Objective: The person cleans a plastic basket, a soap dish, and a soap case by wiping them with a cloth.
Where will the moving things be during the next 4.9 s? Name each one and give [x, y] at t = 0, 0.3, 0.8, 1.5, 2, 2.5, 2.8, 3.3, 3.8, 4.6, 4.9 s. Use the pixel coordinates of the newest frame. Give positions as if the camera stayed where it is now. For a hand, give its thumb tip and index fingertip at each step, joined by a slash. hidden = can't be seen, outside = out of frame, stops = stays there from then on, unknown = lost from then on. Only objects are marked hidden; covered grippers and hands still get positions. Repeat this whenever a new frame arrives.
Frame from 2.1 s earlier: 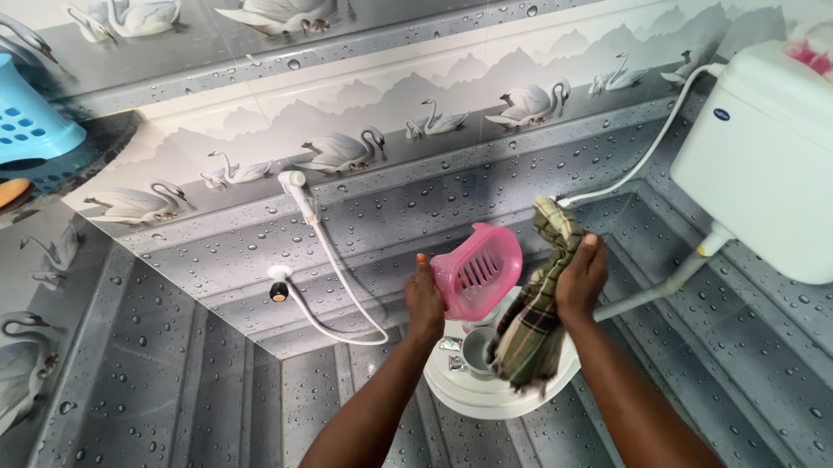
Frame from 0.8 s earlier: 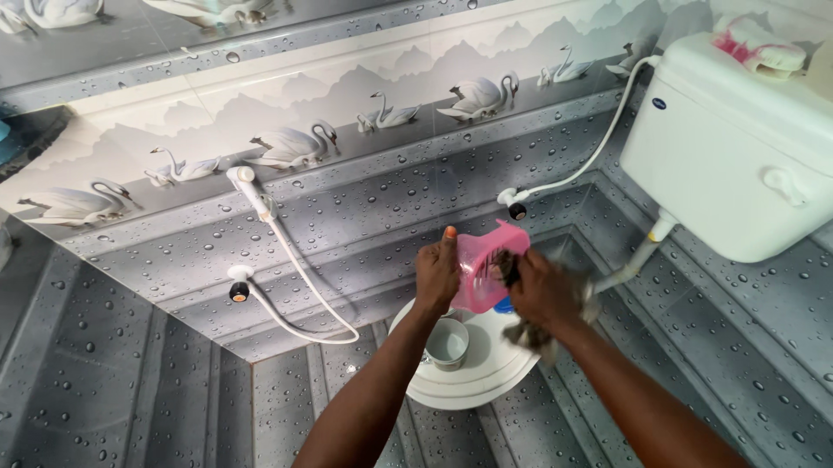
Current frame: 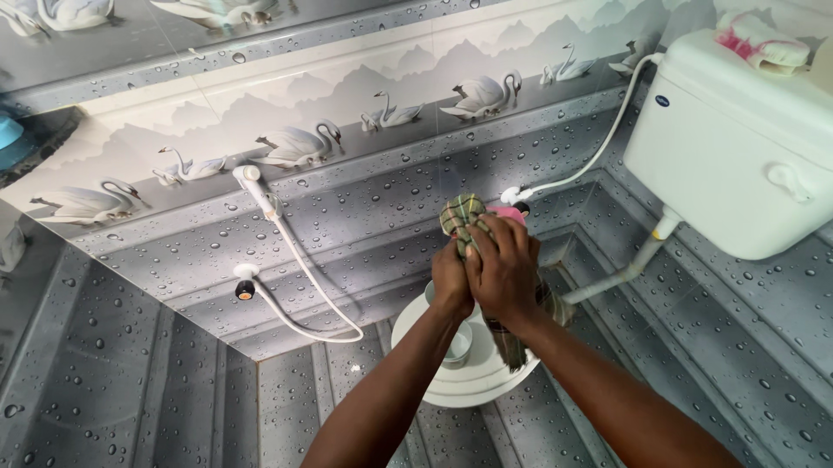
pink plastic soap dish: [505, 221] [515, 240] [496, 259] [496, 283] [483, 285] [480, 277] [475, 297] [456, 251] [411, 277] [279, 239] [269, 250]
green plaid cloth: [501, 289] [498, 271] [543, 304] [507, 324] [537, 316] [529, 329] [538, 321] [484, 297] [423, 325] [358, 353] [315, 316]
left hand: [455, 239]/[475, 239] [454, 242]/[471, 240] [434, 233]/[460, 241] [480, 243]/[482, 277] [416, 233]/[434, 265] [418, 249]/[438, 264] [461, 288]/[464, 275] [430, 255]/[438, 266] [389, 255]/[396, 276] [251, 247]/[275, 248] [238, 261]/[259, 249]
right hand: [470, 250]/[472, 225] [476, 297]/[471, 276] [554, 282]/[562, 279] [499, 242]/[494, 232] [532, 239]/[511, 231] [537, 221]/[524, 236] [525, 222]/[521, 223] [445, 284]/[445, 258] [429, 280]/[421, 271] [382, 264]/[375, 260] [310, 243]/[311, 229]

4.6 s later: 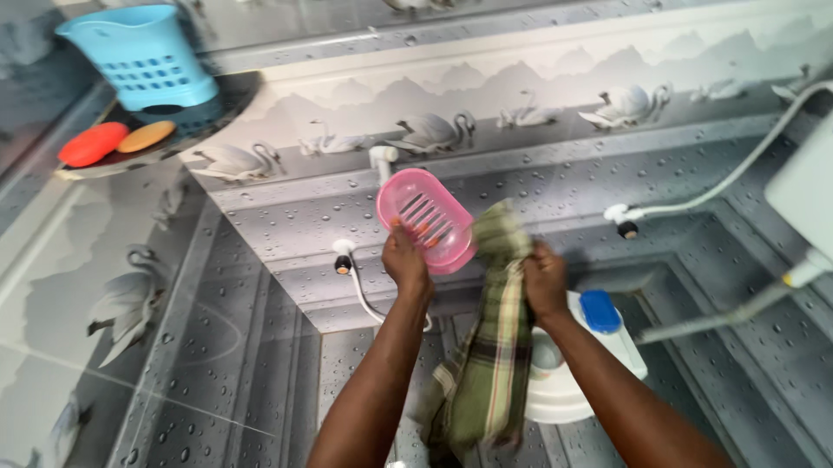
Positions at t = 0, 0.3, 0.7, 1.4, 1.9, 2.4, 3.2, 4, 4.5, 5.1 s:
pink plastic soap dish: [426, 220] [423, 229] [373, 245] [190, 234] [165, 201] [161, 200] [166, 200] [175, 210] [153, 225] [165, 119]
green plaid cloth: [488, 344] [454, 301] [397, 326] [228, 342] [224, 293] [216, 294] [227, 288] [223, 302] [216, 312] [215, 284]
tan oval soap bar: [146, 135] [146, 135] [146, 135] [146, 135] [146, 135] [151, 141] [138, 132] [143, 174] [156, 214] [184, 117]
left hand: [400, 223]/[418, 228] [395, 235]/[412, 227] [340, 246]/[366, 240] [151, 242]/[180, 255] [114, 211]/[150, 216] [109, 207]/[148, 214] [119, 208]/[156, 216] [136, 221]/[158, 243] [139, 237]/[163, 244] [144, 216]/[175, 220]
right hand: [524, 260]/[516, 255] [460, 228]/[464, 214] [379, 231]/[371, 227] [257, 168]/[254, 162] [172, 146]/[153, 119] [175, 146]/[140, 123] [165, 142]/[173, 127] [141, 161]/[154, 163] [160, 224]/[115, 175] [217, 150]/[156, 73]

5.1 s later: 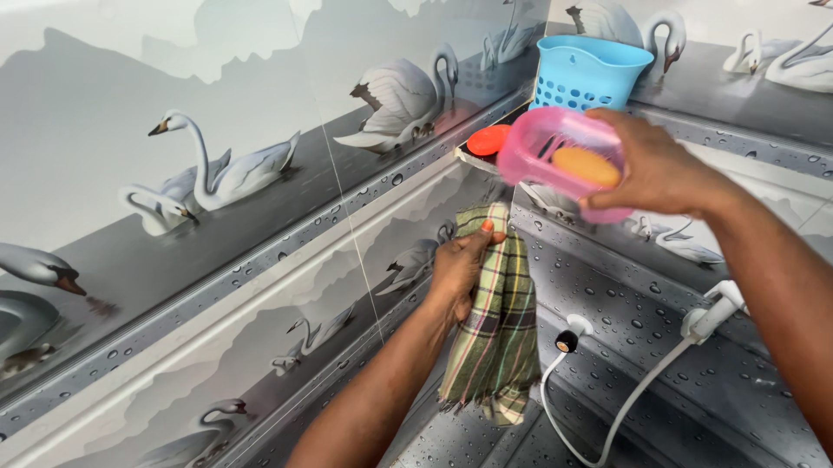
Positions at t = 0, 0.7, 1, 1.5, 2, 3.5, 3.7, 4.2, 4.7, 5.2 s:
pink plastic soap dish: [568, 160] [565, 138] stops
green plaid cloth: [492, 316] [468, 306] [481, 305] [557, 331] [712, 456] outside outside outside outside outside
tan oval soap bar: [586, 166] [576, 133] stops
left hand: [489, 225]/[503, 241] [465, 235]/[478, 238] [480, 253]/[485, 236] [550, 299]/[563, 286] [674, 374]/[678, 356] outside outside outside outside outside
right hand: [590, 210]/[593, 117] [573, 159]/[607, 97] [610, 172]/[601, 174] [582, 318]/[588, 270] [741, 416]/[715, 412] outside outside outside outside outside

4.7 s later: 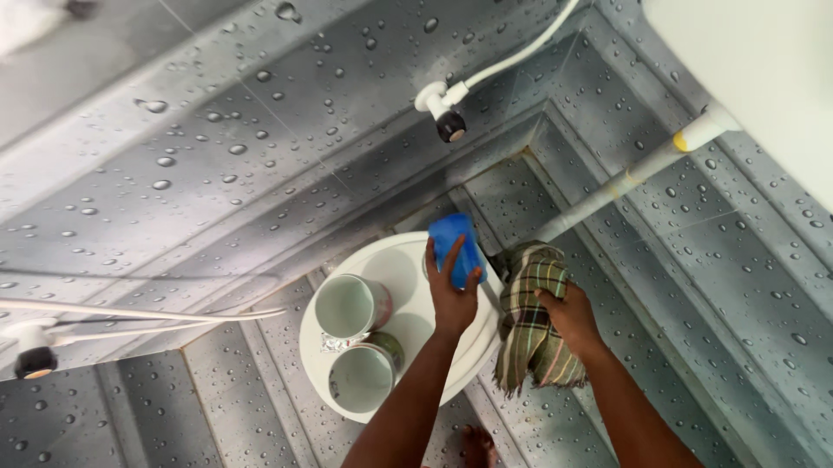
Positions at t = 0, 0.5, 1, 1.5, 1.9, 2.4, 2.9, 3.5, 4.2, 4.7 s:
green plaid cloth: [534, 316] [526, 344] outside outside outside outside outside outside outside outside
blue plastic soap case: [456, 250] [332, 269] outside outside outside outside outside outside outside outside
left hand: [478, 271]/[462, 241] [355, 292]/[302, 225] outside/[69, 437] outside outside outside outside outside outside outside
right hand: [537, 292]/[537, 292] [528, 295]/[525, 285] outside/[307, 415] outside outside outside outside outside outside outside

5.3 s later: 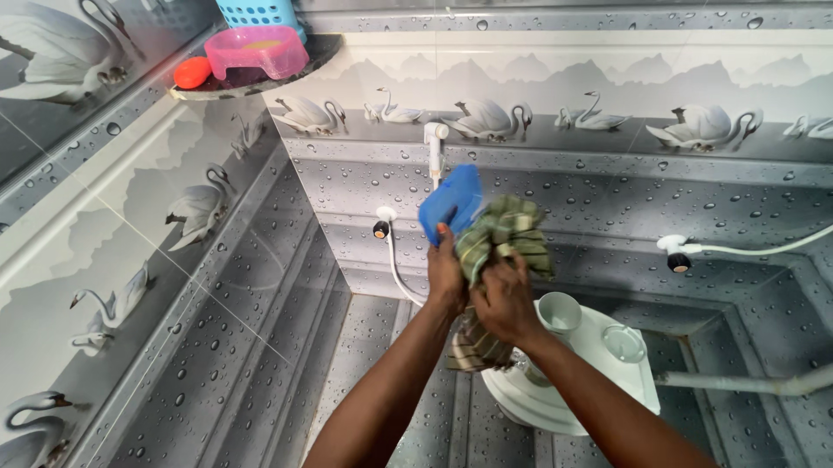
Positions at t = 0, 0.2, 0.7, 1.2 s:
green plaid cloth: [498, 266] [496, 275] [503, 272] [515, 253]
blue plastic soap case: [452, 214] [448, 217] [461, 217] [471, 235]
left hand: [440, 223]/[459, 210] [437, 221]/[457, 210] [446, 221]/[471, 219] [456, 225]/[476, 235]
right hand: [474, 285]/[478, 266] [484, 297]/[485, 282] [481, 292]/[477, 273] [510, 285]/[502, 280]

